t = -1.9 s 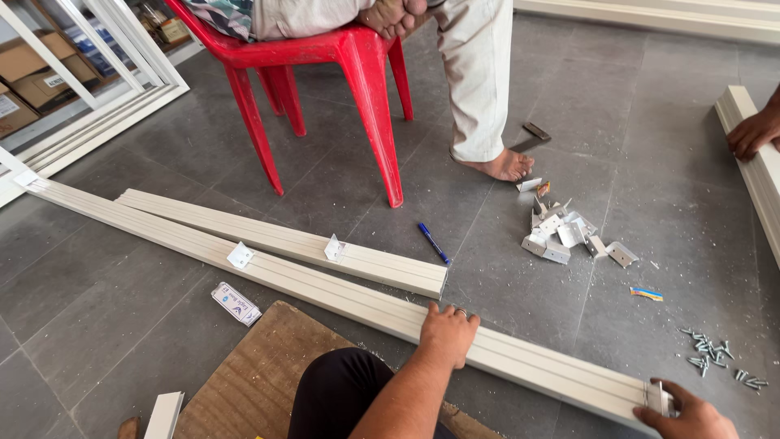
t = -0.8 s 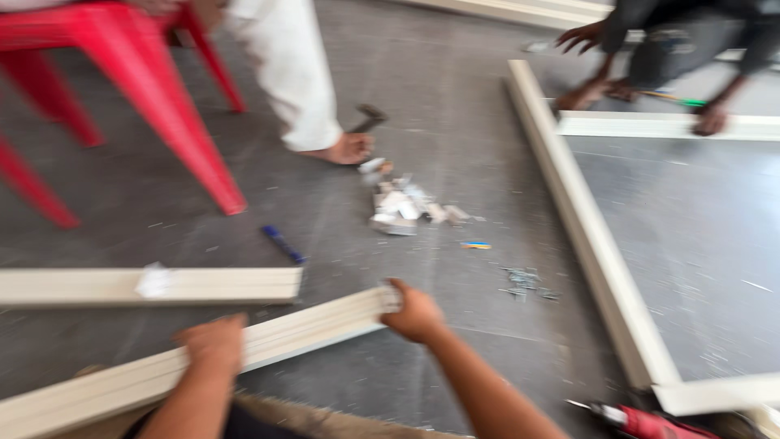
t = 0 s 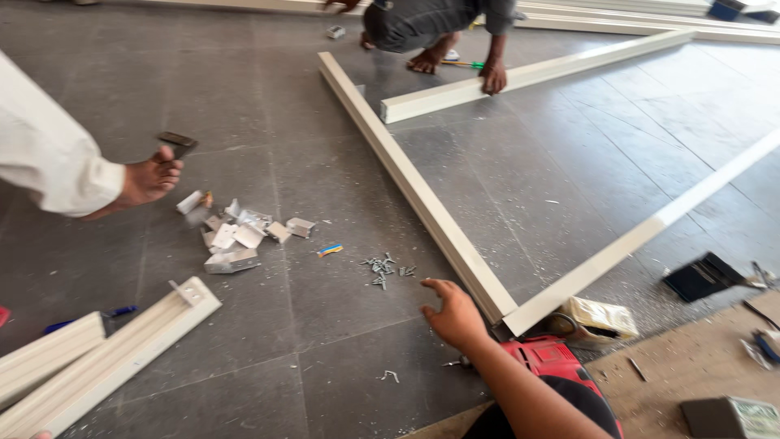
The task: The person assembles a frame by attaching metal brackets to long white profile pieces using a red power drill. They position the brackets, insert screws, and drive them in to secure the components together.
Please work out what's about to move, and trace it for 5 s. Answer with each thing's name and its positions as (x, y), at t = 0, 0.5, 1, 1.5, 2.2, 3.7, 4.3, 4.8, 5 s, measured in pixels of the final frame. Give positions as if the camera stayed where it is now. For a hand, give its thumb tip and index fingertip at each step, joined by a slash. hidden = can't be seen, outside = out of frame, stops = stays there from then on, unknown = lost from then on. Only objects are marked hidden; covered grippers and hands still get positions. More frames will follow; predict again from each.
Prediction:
long white grooved profile: (652, 226) (652, 226) (652, 226) (686, 212) (682, 208) (508, 290) (430, 327) (487, 316) (487, 316)
metal angle bracket: hidden hidden hidden hidden hidden hidden (282, 256) (269, 283) (296, 335)
left hand: (100, 428)/(57, 399) (193, 392)/(165, 357) (299, 416)/(286, 381) (432, 370)/(420, 340) (411, 351)/(396, 324) (282, 420)/(266, 366) (262, 394)/(261, 373) (276, 352)/(275, 343) (268, 338)/(287, 336)
right hand: (424, 310)/(424, 282) (502, 301)/(527, 278) (529, 284)/(540, 276) (529, 306)/(528, 293) (530, 308)/(517, 285) (425, 307)/(431, 287) (264, 266)/(275, 260) (284, 281)/(285, 282) (315, 325)/(314, 325)

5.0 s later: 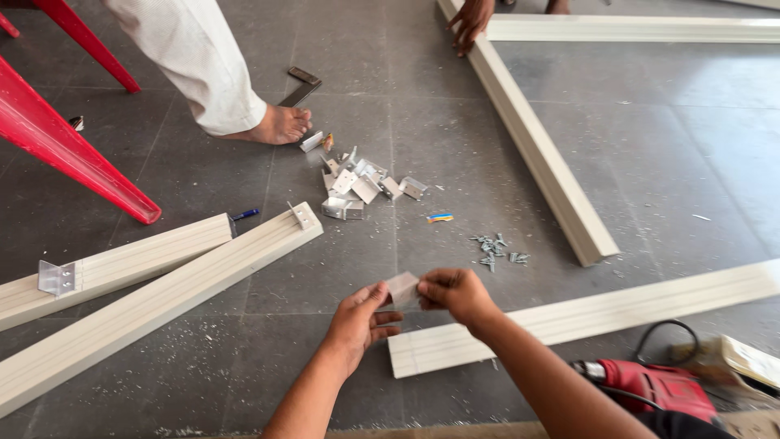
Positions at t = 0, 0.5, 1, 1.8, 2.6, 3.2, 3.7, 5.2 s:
metal angle bracket: (402, 290) (419, 345) (390, 350) (430, 360) (435, 347) (428, 360) (415, 363) (400, 356)
left hand: (382, 287)/(393, 289) (408, 349)/(411, 338) (374, 348)/(385, 340) (438, 375)/(428, 373) (414, 355)/(413, 348) (424, 375)/(411, 351) (413, 391)/(401, 343) (397, 357)/(395, 354)
right hand: (422, 284)/(417, 284) (443, 352)/(447, 350) (450, 406)/(443, 386) (455, 354)/(445, 363) (451, 362)/(440, 364) (439, 400)/(438, 331) (422, 392)/(414, 335) (416, 381)/(413, 333)

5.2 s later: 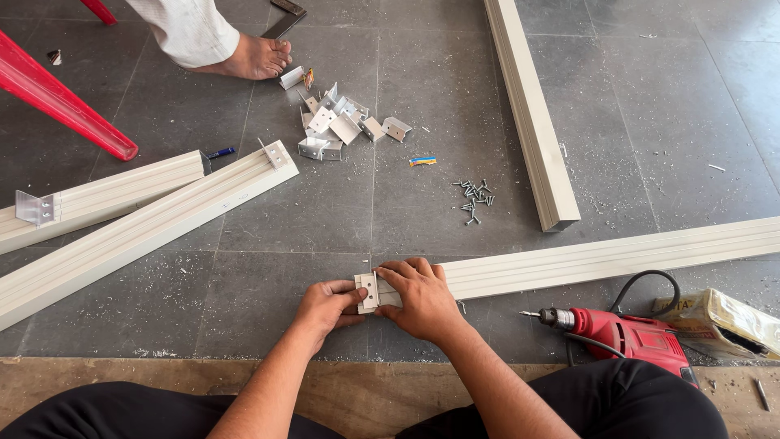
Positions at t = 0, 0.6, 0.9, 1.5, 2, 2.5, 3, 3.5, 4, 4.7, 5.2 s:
right hand: (378, 313)/(380, 269) (378, 315)/(378, 269) (377, 315)/(379, 270) (383, 315)/(379, 267) (378, 314)/(381, 270) (377, 313)/(379, 270) (379, 315)/(379, 269) (377, 314)/(380, 271) (389, 311)/(379, 268) (478, 210)/(489, 211) (481, 225)/(485, 220)

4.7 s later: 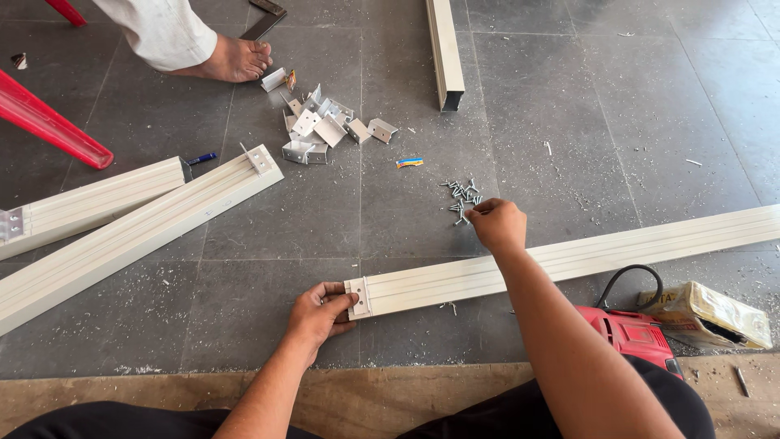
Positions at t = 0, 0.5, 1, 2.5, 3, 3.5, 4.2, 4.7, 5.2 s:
metal angle bracket: (357, 296) (359, 296) (360, 292) (357, 291) (355, 287) (357, 282) (365, 287) (370, 286) (372, 289)
red power drill: (628, 338) (628, 338) (628, 338) (633, 335) (644, 337) (683, 330) (651, 227) (251, 382) (118, 366)
small metal screw: (464, 216) (468, 225) (509, 289) (500, 300) (494, 298) (489, 240) outside hidden hidden
right hand: (467, 212)/(477, 212) (470, 227)/(474, 221) (511, 297)/(501, 290) (655, 309)/(674, 325) (667, 300)/(649, 323) (685, 280)/(658, 315) (676, 236)/(594, 178) (427, 297)/(433, 242) (382, 301)/(380, 248)

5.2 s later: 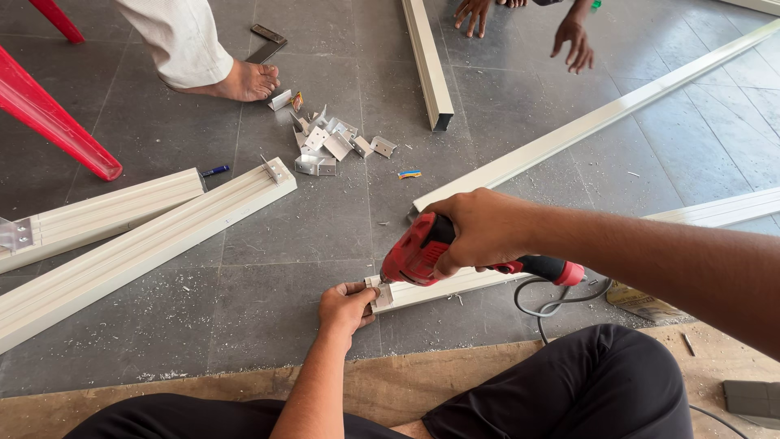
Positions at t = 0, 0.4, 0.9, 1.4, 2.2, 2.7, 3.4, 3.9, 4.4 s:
metal angle bracket: (380, 293) (380, 293) (381, 294) (381, 295) (381, 297) (379, 289) (380, 288) (378, 271) (378, 271)
red power drill: (439, 250) (434, 248) (412, 258) (403, 261) (399, 267) (480, 241) (509, 236) (521, 220) (513, 235)
left hand: (375, 291)/(368, 288) (374, 291)/(368, 289) (375, 291)/(368, 289) (375, 293)/(368, 291) (375, 291)/(360, 285) (377, 289)/(354, 278) (378, 304)/(374, 271) (373, 242)/(364, 225) (374, 209)/(373, 207)
right hand: (444, 277)/(428, 238) (442, 275)/(425, 232) (436, 288)/(409, 240) (431, 292)/(408, 248) (433, 294)/(399, 255) (477, 253)/(464, 237) (525, 231)/(495, 231) (544, 220)/(512, 218) (531, 230)/(504, 233)

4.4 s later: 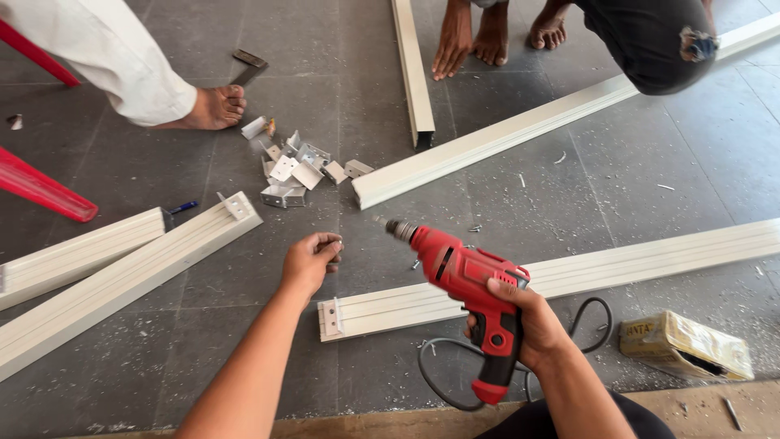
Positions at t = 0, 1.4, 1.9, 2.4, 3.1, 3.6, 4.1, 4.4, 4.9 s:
long white grooved profile: (561, 277) (561, 277) (561, 277) (561, 277) (561, 277) (561, 277) (561, 277) (561, 277) (734, 281)
red power drill: (475, 283) (430, 343) (408, 338) (327, 305) (303, 313) (285, 310) (291, 312) (294, 309) (422, 300)
left hand: (340, 244)/(341, 241) (318, 314)/(331, 318) (328, 313)/(337, 310) (315, 316)/(330, 303) (334, 332)/(329, 304) (351, 332)/(336, 301) (351, 332)/(339, 305) (351, 331)/(339, 302) (351, 332)/(333, 294)
right hand: (492, 280)/(470, 277) (446, 375)/(428, 306) (410, 376)/(403, 304) (319, 342)/(332, 286) (308, 354)/(320, 302) (306, 354)/(312, 305) (330, 345)/(309, 292) (328, 347)/(310, 292) (426, 324)/(414, 280)

